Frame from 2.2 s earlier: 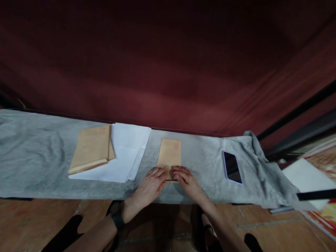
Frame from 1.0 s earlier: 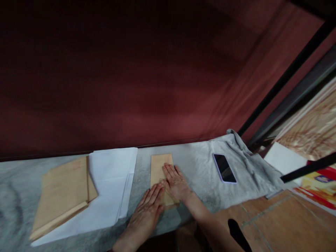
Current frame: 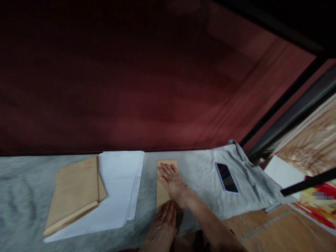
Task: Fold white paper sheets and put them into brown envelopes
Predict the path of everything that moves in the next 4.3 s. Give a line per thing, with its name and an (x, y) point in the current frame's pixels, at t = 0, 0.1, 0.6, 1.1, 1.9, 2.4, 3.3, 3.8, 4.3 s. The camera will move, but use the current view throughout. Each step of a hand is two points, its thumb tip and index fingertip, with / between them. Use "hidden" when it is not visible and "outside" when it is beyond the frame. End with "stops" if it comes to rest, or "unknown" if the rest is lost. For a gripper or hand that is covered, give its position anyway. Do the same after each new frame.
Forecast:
left hand: (169, 227)/(176, 209) (167, 227)/(176, 209) (161, 229)/(175, 214) (163, 221)/(176, 209) (164, 204)/(162, 193) (171, 201)/(162, 183) (168, 200)/(162, 186) (175, 216)/(179, 201) (181, 229)/(187, 207)
right hand: (160, 180)/(158, 169) (158, 181)/(155, 171) (167, 199)/(156, 198) (172, 180)/(170, 172) (176, 204)/(173, 189) (172, 211)/(170, 190) (185, 189)/(183, 178) (176, 192)/(173, 179) (174, 181)/(173, 169)

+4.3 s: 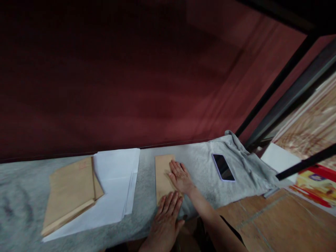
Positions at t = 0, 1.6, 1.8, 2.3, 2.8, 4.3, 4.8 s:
left hand: (178, 219)/(184, 199) (177, 171)/(176, 162) (177, 174)/(178, 165) (179, 196)/(182, 182) (183, 219)/(184, 201) unknown

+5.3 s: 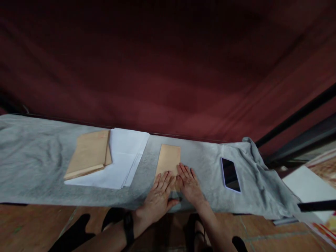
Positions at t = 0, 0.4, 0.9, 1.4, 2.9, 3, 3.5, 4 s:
left hand: (178, 202)/(177, 178) (179, 211)/(179, 188) (180, 210)/(180, 188) (177, 212)/(181, 188) (180, 165)/(181, 156) (180, 164)/(181, 155) (169, 174)/(171, 163) (169, 189)/(174, 175)
right hand: (179, 178)/(177, 167) (170, 175)/(168, 165) (175, 171)/(176, 161) (177, 174)/(177, 163) (167, 194)/(162, 194) (168, 194)/(162, 193) (169, 194)/(163, 194) (174, 188)/(169, 192)

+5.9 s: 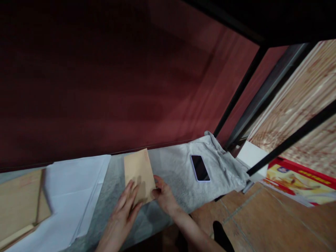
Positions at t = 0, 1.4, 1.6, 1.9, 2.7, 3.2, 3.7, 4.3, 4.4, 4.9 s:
brown envelope: (140, 177) (152, 173) (154, 174) (153, 179) (152, 175) (166, 164) (180, 162) stops
right hand: (151, 193)/(150, 179) (168, 180)/(163, 181) (170, 180)/(165, 180) (169, 183)/(167, 181) (169, 181)/(167, 177) (171, 177)/(168, 181) (184, 175)/(185, 177) (180, 182)/(177, 184) (174, 183)/(171, 182) (171, 185)/(166, 181)

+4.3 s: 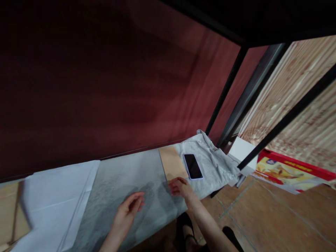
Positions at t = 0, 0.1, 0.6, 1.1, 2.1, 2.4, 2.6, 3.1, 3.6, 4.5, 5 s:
white paper sheet: (46, 213) (46, 213) (46, 213) (36, 223) (55, 218) (99, 206) (116, 204) (133, 196) stops
left hand: (144, 198)/(143, 196) (141, 199)/(141, 197) (83, 210)/(79, 200) (57, 226)/(61, 227) (94, 203)/(99, 206) (128, 199)/(134, 202) (141, 197)/(146, 201) (120, 202)/(118, 192) (128, 203)/(126, 188) (123, 213)/(110, 201) (129, 216)/(131, 195)
right hand: (173, 182)/(170, 184) (167, 184)/(164, 183) (164, 186)/(159, 182) (151, 188)/(145, 185) (142, 190)/(136, 188) (137, 184)/(134, 186) (140, 187)/(140, 183) (156, 183)/(154, 173) (145, 186)/(144, 177) (146, 198)/(152, 181) (130, 210)/(131, 193)

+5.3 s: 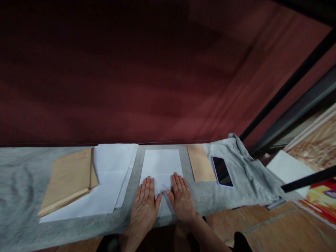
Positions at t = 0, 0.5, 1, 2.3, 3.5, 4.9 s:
white paper sheet: (162, 181) (162, 180) (161, 181) (160, 181) (163, 180) (163, 188)
left hand: (158, 196)/(153, 181) (159, 179)/(157, 167) (156, 169)/(157, 159) (151, 174)/(147, 162) (153, 195)/(146, 179) (144, 176)/(142, 165)
right hand: (168, 192)/(172, 177) (170, 175)/(172, 166) (161, 166)/(162, 158) (174, 167)/(178, 158) (175, 192)/(179, 176) (187, 175)/(183, 171)

